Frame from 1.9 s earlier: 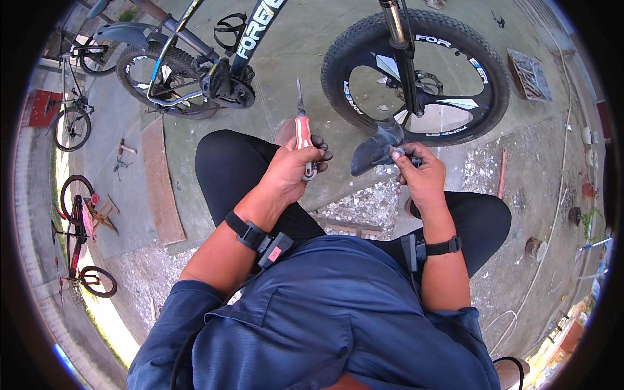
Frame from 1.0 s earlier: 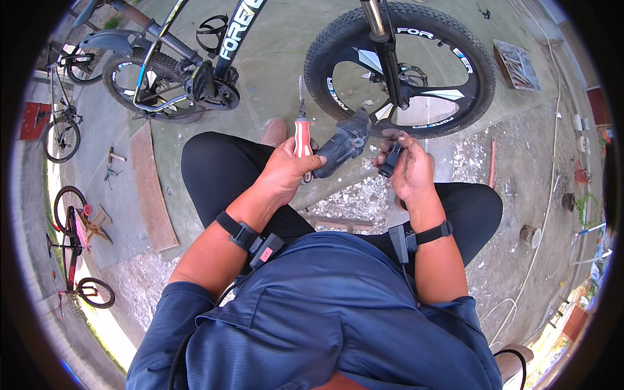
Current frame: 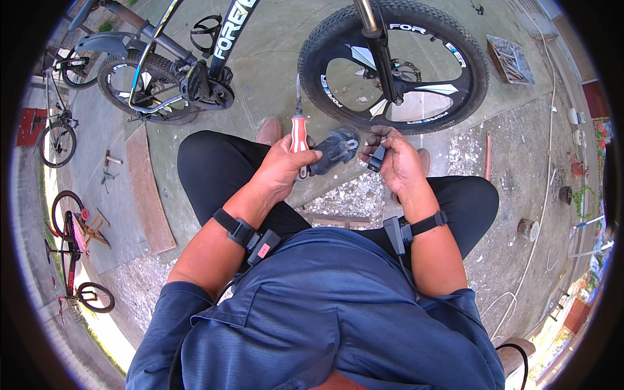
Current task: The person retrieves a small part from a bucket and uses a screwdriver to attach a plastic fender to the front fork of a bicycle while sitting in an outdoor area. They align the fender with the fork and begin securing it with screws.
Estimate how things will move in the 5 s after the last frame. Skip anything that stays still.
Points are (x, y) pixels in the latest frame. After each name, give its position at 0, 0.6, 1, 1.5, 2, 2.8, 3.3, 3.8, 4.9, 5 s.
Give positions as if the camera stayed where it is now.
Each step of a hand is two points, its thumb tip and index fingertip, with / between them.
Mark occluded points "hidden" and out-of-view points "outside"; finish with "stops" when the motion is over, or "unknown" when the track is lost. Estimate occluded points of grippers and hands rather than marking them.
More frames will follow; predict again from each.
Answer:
small black mounting bracket: (377, 157) (379, 147) (386, 140) (385, 139) (377, 142) (370, 149) (372, 146) (373, 145) (383, 160) (384, 160)
right hand: (384, 141)/(375, 130) (392, 136)/(386, 122) (400, 125)/(394, 118) (400, 124)/(392, 118) (388, 122)/(385, 125) (379, 128)/(378, 126) (383, 126)/(371, 128) (385, 126)/(375, 127) (377, 139)/(367, 135) (377, 139)/(366, 135)

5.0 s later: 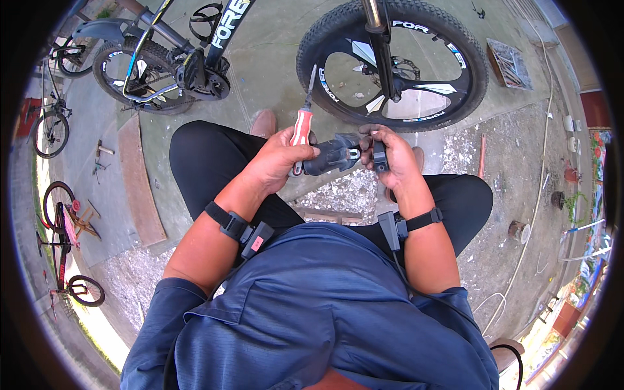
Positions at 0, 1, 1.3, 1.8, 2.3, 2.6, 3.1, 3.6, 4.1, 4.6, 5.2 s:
dark gray plastic fender: (334, 155) (331, 152) (330, 150) (329, 148) (329, 141) (330, 141) (333, 143) (333, 136) (333, 128) (337, 105) (337, 102)
small black mounting bracket: (380, 157) (365, 130) (364, 128) (370, 131) (366, 134) (366, 134) (365, 134) (367, 131) (377, 124) (365, 124) (362, 129)
left hand: (317, 152)/(314, 137) (317, 150)/(312, 136) (315, 149)/(311, 135) (316, 148)/(312, 131) (313, 143)/(308, 130) (313, 145)/(308, 131) (316, 149)/(310, 133) (313, 146)/(304, 130) (317, 147)/(307, 131) stops
right hand: (374, 135)/(363, 131) (373, 131)/(372, 118) (374, 132)/(371, 118) (378, 134)/(376, 119) (370, 137)/(372, 121) (368, 137)/(369, 121) (367, 136)/(367, 119) (372, 131)/(375, 120) (376, 120)/(386, 126) (363, 122)/(374, 131) (350, 134)/(358, 119)

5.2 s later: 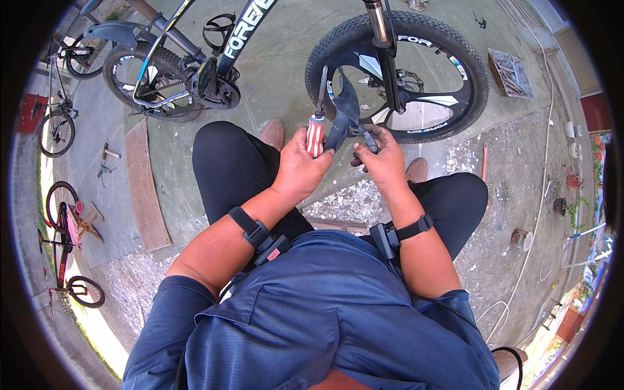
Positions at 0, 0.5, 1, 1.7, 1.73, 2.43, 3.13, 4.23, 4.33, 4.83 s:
red and white screwdriver: (316, 128) (313, 125) (310, 124) (309, 125) (310, 125) (317, 130) (314, 128) (313, 128) (302, 126) (283, 122)
dark gray plastic fender: (345, 113) (343, 112) (342, 113) (342, 114) (342, 114) (351, 131) (346, 136) (349, 134) (349, 136) (348, 155)
small black mounting bracket: (369, 139) (364, 143) (360, 143) (358, 143) (358, 143) (367, 150) (367, 146) (381, 140) (385, 141) (388, 148)
left hand: (332, 152)/(320, 142) (331, 150)/(318, 142) (329, 150)/(317, 140) (329, 150)/(317, 140) (329, 151)/(317, 140) (332, 158)/(321, 147) (331, 156)/(322, 145) (336, 149)/(324, 144) (328, 141)/(318, 140) (306, 140)/(299, 128)
right hand: (357, 144)/(364, 129) (349, 153)/(365, 132) (347, 158)/(364, 132) (345, 163)/(362, 131) (345, 163)/(362, 130) (366, 162)/(367, 145) (376, 146)/(367, 142) (365, 142)/(366, 139) (368, 143)/(368, 139) (374, 155)/(371, 150)

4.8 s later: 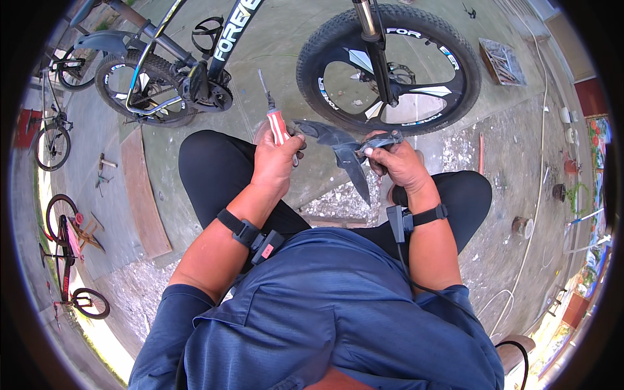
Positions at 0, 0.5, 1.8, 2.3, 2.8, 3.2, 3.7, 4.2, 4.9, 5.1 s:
red and white screwdriver: (276, 121) (276, 124) (278, 123) (278, 123) (281, 124) (280, 123) (280, 123) (280, 123) (296, 132) (299, 141)
dark gray plastic fender: (342, 150) (342, 154) (342, 155) (343, 156) (350, 131) (347, 118) (349, 114) (350, 116) (365, 140) (376, 144)
small black mounting bracket: (382, 141) (380, 143) (377, 144) (378, 143) (369, 150) (363, 156) (366, 154) (369, 152) (407, 157) (419, 159)
left hand: (300, 137)/(292, 127) (298, 143)/(291, 131) (299, 144)/(293, 132) (299, 145)/(294, 132) (301, 144)/(296, 131) (302, 144)/(295, 130) (302, 144)/(296, 129) (302, 144)/(296, 129) (306, 157)/(299, 152) (311, 159)/(305, 157)
right hand: (369, 149)/(366, 144) (366, 153)/(363, 149) (363, 155)/(362, 149) (363, 154)/(362, 149) (366, 153)/(363, 140) (366, 156)/(361, 138) (369, 154)/(365, 137) (369, 151)/(367, 136) (388, 156)/(392, 145) (402, 159)/(404, 149)

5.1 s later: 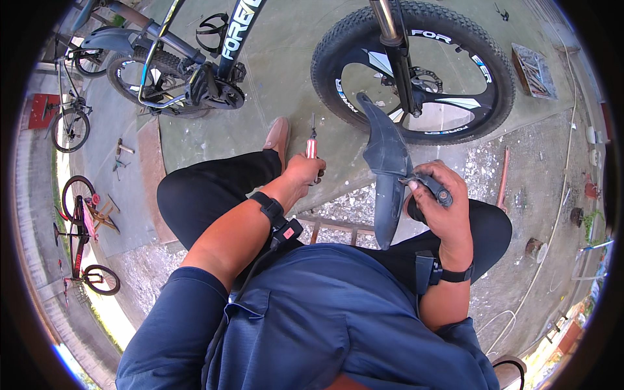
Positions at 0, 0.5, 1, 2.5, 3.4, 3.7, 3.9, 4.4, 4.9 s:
red and white screwdriver: (312, 146) (312, 149) (298, 147) hidden (295, 182) stops
dark gray plastic fender: (389, 166) (383, 165) (379, 164) (343, 181) (238, 161) (191, 156) (182, 152) (168, 161) (176, 151)
small black mounting bracket: (434, 188) (428, 189) (425, 184) (370, 165) (238, 110) (171, 119) (162, 126) (144, 142) (144, 132)
left hand: (325, 164)/(319, 161) (326, 156)/(326, 158) (314, 150)/(313, 152) (337, 174)/(336, 159) (223, 134)/(217, 126) (172, 133)/(173, 116) (156, 136)/(161, 125) (145, 155)/(148, 144) (152, 146)/(155, 138)
right hand: (416, 185)/(419, 175) (411, 189)/(413, 178) (407, 184)/(409, 174) (360, 172)/(363, 163) (235, 128)/(235, 111) (304, 129)/(306, 130) (328, 163)/(329, 160) (332, 171)/(326, 166) (327, 170)/(328, 166)

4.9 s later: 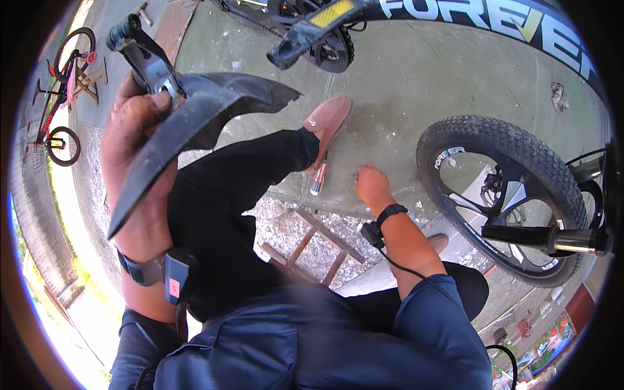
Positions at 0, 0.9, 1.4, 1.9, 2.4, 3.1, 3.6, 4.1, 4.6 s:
dark gray plastic fender: (192, 119) (216, 134) (461, 208) (513, 149) (519, 143) (529, 144) (520, 183) (515, 281) (518, 287)
small black mounting bracket: (142, 55) (143, 90) (516, 110) (538, 87) (542, 82) (553, 83) (553, 111) (556, 205) (562, 232)
small metal bolt: (357, 176) (458, 223) (568, 285) (594, 213) (597, 211) (598, 210) (598, 210) hidden hidden
left hand: (147, 98)/(162, 70) (159, 135)/(172, 95) (490, 152)/(492, 134) (523, 111)/(521, 104) (530, 102)/(528, 94) (541, 106)/(539, 95) (536, 140)/(544, 117) (533, 235)/(535, 219) (526, 257)/(532, 239)
right hand: (357, 180)/(361, 176) (359, 177)/(358, 171) (564, 288)/(569, 279) (587, 223)/(591, 215) (592, 216)/(597, 206) (588, 225)/(596, 208) (592, 251)/(598, 239) (509, 298)/(555, 275) (510, 270)/(554, 254)

